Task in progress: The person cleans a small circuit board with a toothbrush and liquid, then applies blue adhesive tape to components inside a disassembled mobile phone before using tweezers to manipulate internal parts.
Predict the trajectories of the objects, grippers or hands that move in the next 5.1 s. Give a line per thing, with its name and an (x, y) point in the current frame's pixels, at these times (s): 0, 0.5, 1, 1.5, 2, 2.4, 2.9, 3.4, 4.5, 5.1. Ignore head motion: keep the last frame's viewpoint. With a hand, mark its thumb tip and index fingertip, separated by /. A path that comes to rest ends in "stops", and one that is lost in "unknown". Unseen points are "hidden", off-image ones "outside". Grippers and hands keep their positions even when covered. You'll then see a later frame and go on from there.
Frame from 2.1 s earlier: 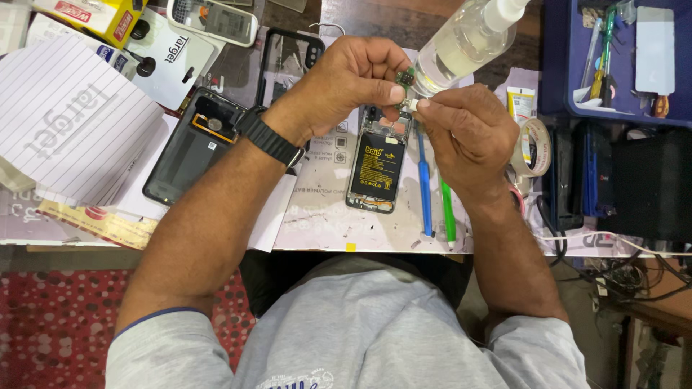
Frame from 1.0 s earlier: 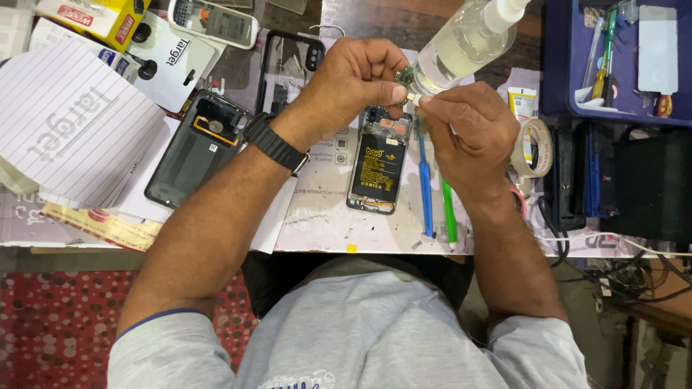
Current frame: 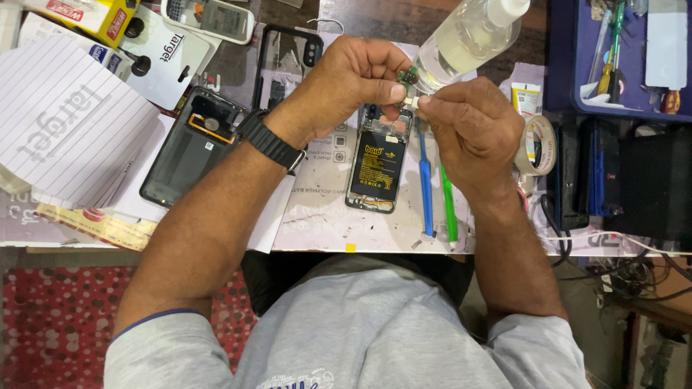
small green circuit board: (409, 81) (406, 88) (405, 92) (406, 95) (405, 91) (407, 89) (408, 81) (411, 86) (406, 91) (406, 102)
white charging cable: (413, 103) (410, 108) (408, 112) (410, 115) (409, 112) (411, 110) (415, 104) (419, 105) (413, 111) (409, 120)
left hand: (403, 93)/(413, 78) (399, 98)/(407, 81) (401, 105)/(411, 91) (402, 109)/(408, 96) (402, 101)/(407, 85) (402, 100)/(410, 84) (403, 91)/(410, 74) (406, 94)/(419, 76) (402, 99)/(412, 82) (399, 113)/(411, 96)
right hand: (420, 105)/(423, 105) (417, 111)/(421, 107) (414, 117)/(419, 113) (415, 117)/(420, 110) (413, 116)/(420, 109) (412, 114)/(423, 108) (413, 110)/(426, 104) (419, 111)/(428, 100) (413, 118)/(422, 106) (411, 125)/(417, 113)

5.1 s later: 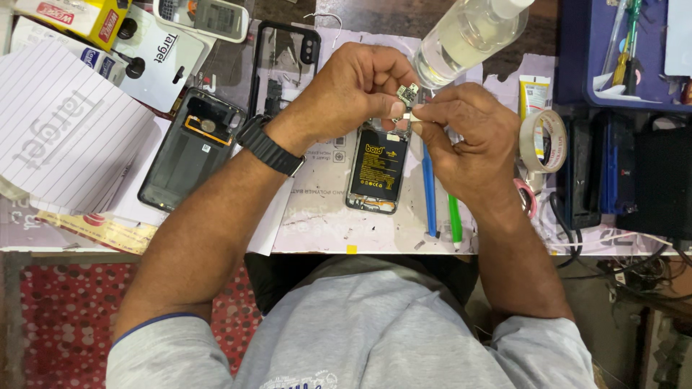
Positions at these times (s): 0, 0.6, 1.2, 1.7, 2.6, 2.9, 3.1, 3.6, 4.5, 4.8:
small green circuit board: (409, 97) (410, 98) (411, 94) (410, 89) (418, 78) (423, 82) stops
white charging cable: (412, 117) (412, 117) (413, 114) (412, 111) (434, 103) (439, 108) (441, 114) (434, 115) stops
left hand: (401, 109)/(415, 91) (403, 109)/(416, 89) (406, 103)/(415, 82) (409, 98)/(415, 77) (412, 87)/(420, 82) (410, 76)/(422, 83) (409, 72)/(423, 79) (416, 90)/(423, 83) (418, 93)/(418, 94) (420, 94)/(415, 98)
right hand: (414, 122)/(421, 110) (413, 120)/(423, 110) (416, 114)/(423, 108) (412, 111)/(423, 108) (420, 106)/(435, 91) (422, 104)/(435, 90) (420, 107)/(434, 96) (412, 110)/(429, 97) stops

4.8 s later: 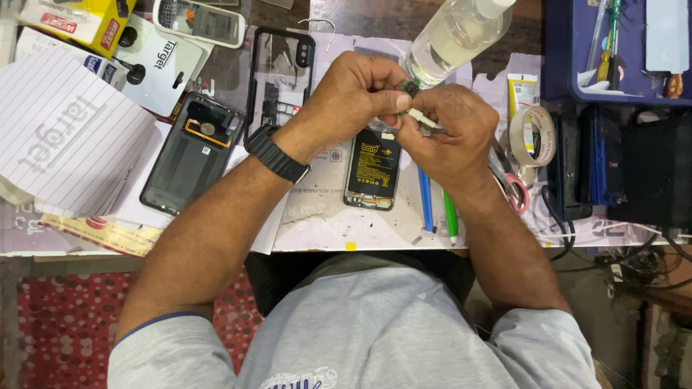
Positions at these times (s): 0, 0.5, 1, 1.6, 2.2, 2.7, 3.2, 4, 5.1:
small green circuit board: (411, 91) (412, 86) (400, 71) (397, 64) (397, 41) (399, 36) (408, 98) (395, 54) (410, 44)
white charging cable: (423, 119) (426, 118) (430, 123) (459, 151) stops
clear spray bottle: (458, 36) (458, 36) (458, 36) (458, 36) (481, 43) (478, 264) (479, 287) (479, 47) (527, 166)
left hand: (408, 99)/(404, 102) (409, 94)/(405, 97) (395, 82)/(403, 71) (398, 75)/(382, 75) (395, 53)/(404, 33) (396, 45)/(411, 24) (396, 109)/(419, 87) (393, 65)/(402, 48) (402, 55)/(416, 31)
right hand: (403, 115)/(416, 103) (410, 107)/(421, 103) (427, 123)/(428, 117) (544, 101)/(549, 105) (445, 39)/outside (540, 265)/(541, 114) (558, 276)/(475, 176) (468, 27)/outside (449, 157)/(564, 150)

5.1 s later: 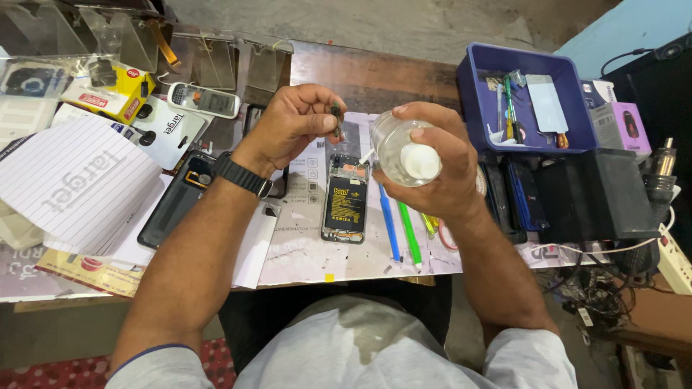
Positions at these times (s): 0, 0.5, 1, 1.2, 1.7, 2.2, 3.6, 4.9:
small green circuit board: (336, 117) (343, 119) (342, 121) (338, 125) (342, 128) stops
clear spray bottle: (404, 151) (391, 207) (392, 231) (405, 243) (366, 190) (360, 186) (355, 184) (353, 187)
left hand: (332, 123)/(339, 110) (337, 123)/(346, 112) (336, 128)/(345, 116) (334, 130)/(344, 117) (338, 134)/(346, 120) stops
right hand: (370, 172)/(415, 134) (408, 212)/(423, 104) (426, 218)/(403, 133) (451, 222)/(411, 138) (348, 197)/(360, 136) (344, 195)/(355, 133) (342, 193)/(354, 133) (341, 191)/(358, 137)

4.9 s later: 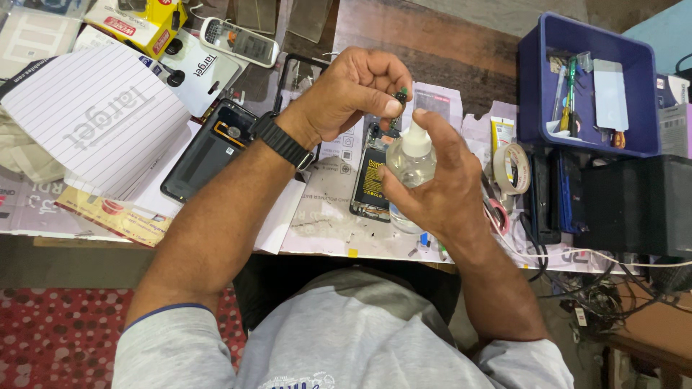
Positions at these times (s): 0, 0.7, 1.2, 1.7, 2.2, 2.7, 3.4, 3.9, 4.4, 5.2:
small green circuit board: (400, 102) (392, 103) (390, 112) (394, 106) (389, 94) (390, 95) (404, 106) stops
clear spray bottle: (412, 168) (506, 88) (461, 76) stops
blue toothbrush: (419, 197) (419, 197) (419, 197) (441, 161) (421, 156) (417, 144) (426, 143) (428, 147) stops
left hand: (397, 108)/(405, 96) (389, 109)/(395, 98) (386, 113)/(384, 119) (392, 111)/(396, 103) (391, 95)/(389, 89) (392, 99)/(393, 92) (395, 109)/(408, 102) (399, 108)/(416, 96) stops
right hand: (387, 168)/(424, 112) (476, 96)/(549, 60) unknown

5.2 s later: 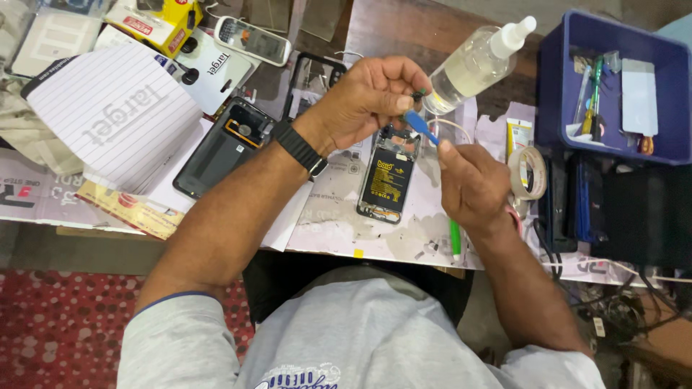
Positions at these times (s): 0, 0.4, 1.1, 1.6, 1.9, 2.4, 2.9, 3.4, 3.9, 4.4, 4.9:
small green circuit board: (417, 99) (411, 103) (415, 85) (414, 85) (411, 90) (419, 93) (417, 105) (421, 100) stops
blue toothbrush: (436, 140) (449, 124) (432, 127) (434, 122) (442, 124) (431, 122) (434, 120) (419, 138) (423, 127) stops
left hand: (410, 102)/(424, 88) (411, 93)/(425, 78) (406, 89)/(416, 74) (408, 90)/(420, 72) (406, 89)/(417, 73) (411, 96)/(425, 82) stops
right hand: (447, 151)/(444, 136) (453, 142)/(454, 120) (444, 138)/(438, 126) (441, 140)/(436, 124) (441, 147)/(446, 129) (428, 141)/(439, 127) (434, 138)/(441, 125) (425, 149)/(432, 137) (427, 142)/(434, 129) stops

